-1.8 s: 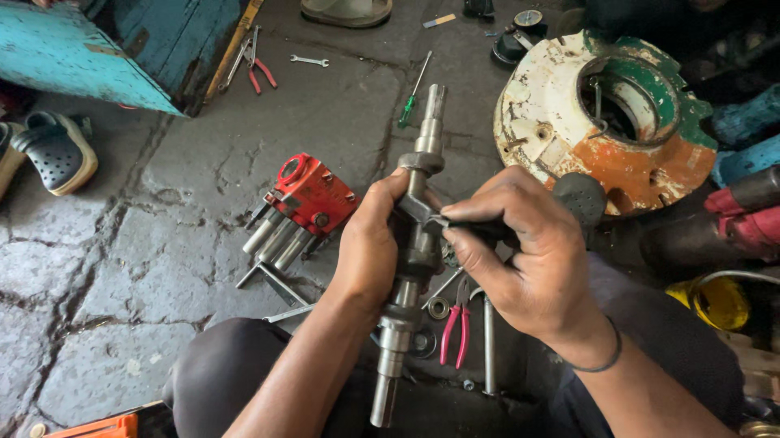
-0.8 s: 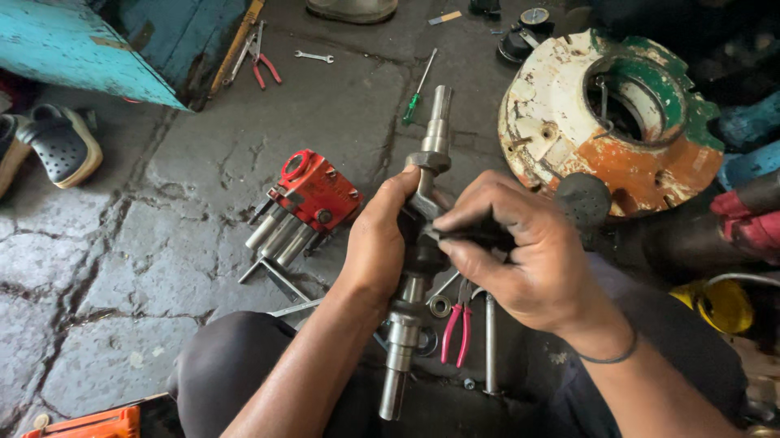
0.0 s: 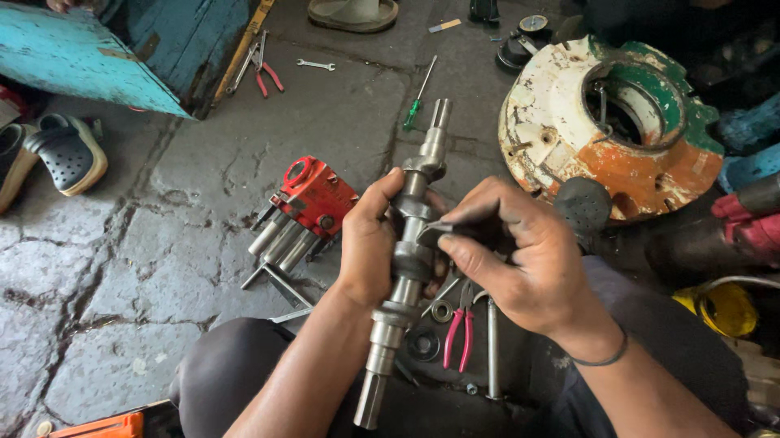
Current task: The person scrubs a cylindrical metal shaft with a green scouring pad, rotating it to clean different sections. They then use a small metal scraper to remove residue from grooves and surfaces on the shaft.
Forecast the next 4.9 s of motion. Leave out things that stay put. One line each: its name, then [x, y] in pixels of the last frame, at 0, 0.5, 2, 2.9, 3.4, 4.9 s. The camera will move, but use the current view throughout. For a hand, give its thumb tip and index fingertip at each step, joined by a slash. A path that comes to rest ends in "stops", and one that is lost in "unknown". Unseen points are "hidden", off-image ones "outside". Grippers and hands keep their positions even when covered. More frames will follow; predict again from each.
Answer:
steel crankshaft: [409, 259] [405, 258] [418, 258] [421, 260] [423, 258] [420, 247]
dark folded abrasive pad: [475, 230] [475, 232] [460, 239] [459, 242] [473, 231] [437, 244]
left hand: [389, 170]/[436, 208] [387, 169]/[435, 208] [377, 164]/[443, 189] [382, 174]/[441, 182] [372, 167]/[442, 202] [368, 173]/[426, 198]

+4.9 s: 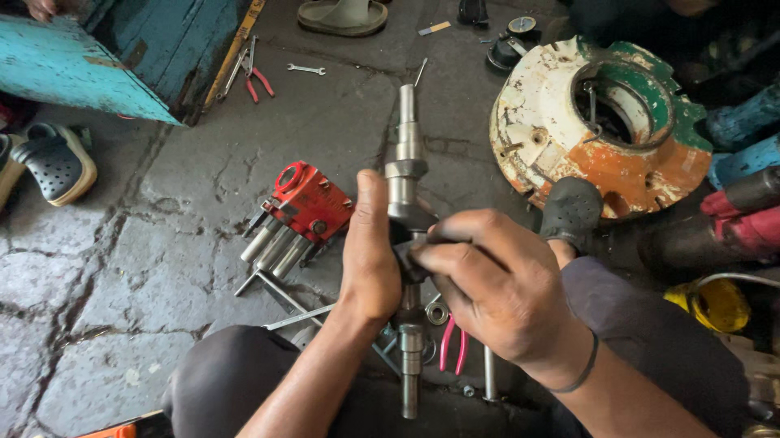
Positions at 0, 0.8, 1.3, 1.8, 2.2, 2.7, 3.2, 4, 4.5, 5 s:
steel crankshaft: [411, 253] [402, 247] [400, 242] [400, 243] [395, 240] [376, 260] [435, 313] [421, 329] [370, 224] [298, 201]
dark folded abrasive pad: [427, 251] [467, 250] [469, 248] [456, 252] [436, 262] [504, 228] [542, 231] [520, 219] [431, 194] [399, 170]
left hand: [357, 181]/[417, 204] [334, 179]/[409, 197] [330, 176]/[404, 200] [331, 184]/[398, 201] [341, 185]/[399, 207] [307, 191]/[364, 201] [454, 219]/[427, 240] [434, 257]/[414, 275] [375, 161]/[361, 176] [265, 147]/[282, 168]
right hand: [440, 248]/[436, 240] [451, 248]/[448, 237] [449, 235]/[443, 231] [460, 245]/[434, 244] [468, 265]/[445, 255] [512, 227]/[500, 220] [547, 227]/[545, 230] [523, 215]/[512, 206] [442, 189]/[431, 198] [398, 162]/[398, 165]

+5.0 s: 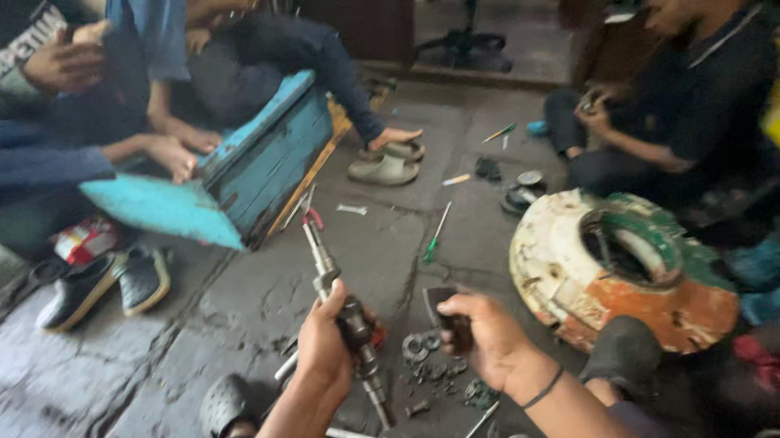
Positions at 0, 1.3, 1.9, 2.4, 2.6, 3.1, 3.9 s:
steel crankshaft: [355, 328] [369, 366] [369, 374] [365, 370] [374, 370] [363, 361] [379, 371]
dark folded abrasive pad: [444, 311] [389, 365] [385, 378] [380, 368] [426, 341] [395, 379] [394, 379]
left hand: [337, 282]/[347, 299] [320, 322]/[357, 337] [321, 329]/[361, 343] [318, 329]/[355, 342] [319, 327]/[358, 342] [327, 328]/[357, 333] [358, 315]/[368, 335]
right hand: [443, 305]/[444, 306] [376, 380]/[379, 357] [371, 397]/[375, 370] [370, 380]/[370, 358] [408, 346]/[410, 345] [390, 391]/[399, 369] [394, 400]/[390, 365]

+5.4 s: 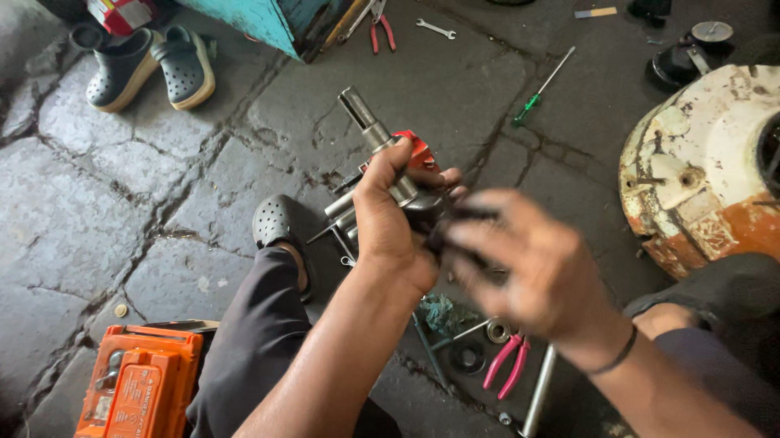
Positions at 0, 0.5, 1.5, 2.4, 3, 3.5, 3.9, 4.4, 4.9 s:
steel crankshaft: [427, 213] [428, 216] [440, 221] [437, 245] [440, 234] [438, 235] [435, 245] [433, 238] [440, 237]
dark folded abrasive pad: [461, 225] [466, 221] [480, 215] [450, 244] [475, 219] [471, 223] [458, 240] [458, 236] [486, 221]
left hand: [399, 145]/[420, 161] [393, 150]/[423, 179] [404, 160]/[426, 188] [390, 156]/[420, 170] [390, 162]/[419, 177] [391, 161]/[420, 175] [396, 165]/[425, 179] [396, 163]/[428, 180] [391, 157]/[427, 185]
right hand: [445, 252]/[446, 221] [455, 251]/[453, 225] [475, 221]/[461, 212] [481, 232]/[453, 221] [489, 235]/[464, 223] [489, 240]/[460, 222] [474, 244]/[441, 227] [479, 241]/[445, 222] [508, 231]/[476, 211]

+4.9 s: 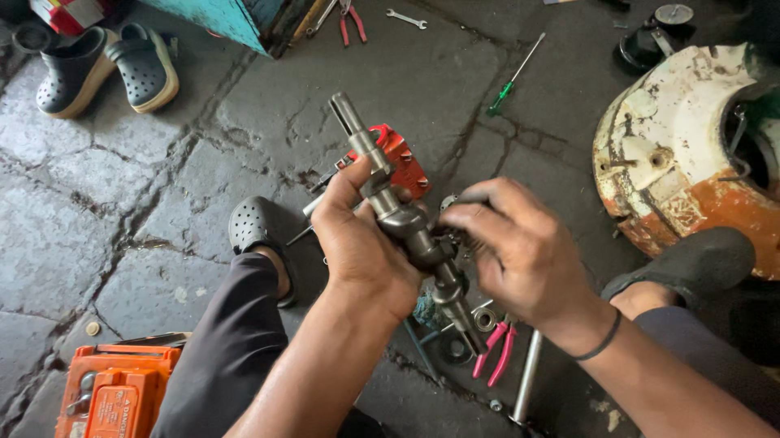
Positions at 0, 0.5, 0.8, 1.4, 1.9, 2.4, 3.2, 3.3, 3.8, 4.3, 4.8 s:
dark folded abrasive pad: [461, 217] [454, 233] [455, 224] [451, 226] [459, 239] [448, 239] [494, 207] [483, 212] [445, 250] [444, 251] [461, 242]
left hand: [360, 155]/[400, 183] [364, 158]/[400, 179] [362, 157]/[399, 178] [358, 158]/[395, 176] [362, 152]/[392, 172] [367, 156]/[391, 181] [354, 158]/[397, 191] [354, 154]/[389, 197] [363, 160]/[403, 194] [367, 160]/[402, 182] [376, 152]/[408, 173]
right hand: [483, 225]/[450, 207] [471, 230]/[432, 220] [481, 242]/[440, 221] [483, 229]/[449, 218] [476, 242]/[449, 230] [468, 244]/[429, 226] [480, 211]/[473, 203] [474, 223]/[468, 210] [430, 244]/[421, 221] [465, 245]/[431, 222] [478, 241]/[444, 221]

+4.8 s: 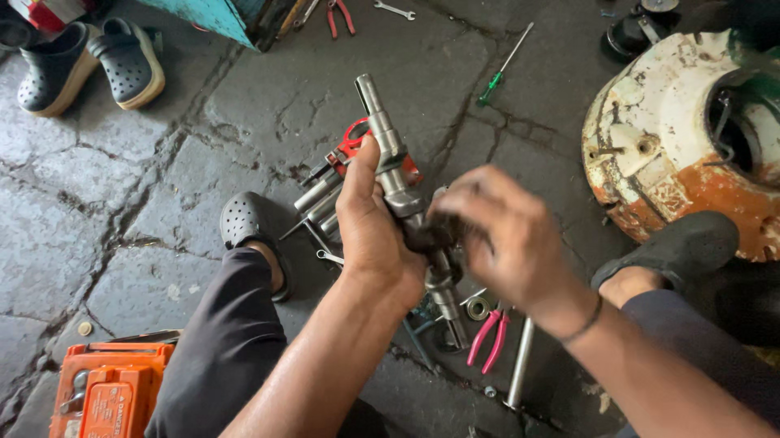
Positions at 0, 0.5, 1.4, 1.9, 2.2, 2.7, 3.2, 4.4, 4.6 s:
dark folded abrasive pad: [448, 226] [440, 218] [427, 235] [429, 230] [452, 204] [431, 239] [426, 232] [451, 220] [447, 229]
left hand: [361, 139]/[394, 159] [351, 141]/[384, 161] [362, 143]/[387, 160] [357, 144]/[387, 164] [356, 140]/[386, 149] [361, 147]/[394, 165] [361, 148]/[402, 163] [347, 140]/[423, 158] [354, 141]/[422, 157]
right hand: [465, 224]/[431, 205] [459, 229]/[426, 209] [451, 221]/[418, 205] [457, 232]/[418, 207] [461, 217]/[426, 193] [468, 234]/[428, 203] [471, 246]/[432, 222] [468, 232]/[437, 215] [474, 237]/[437, 221]

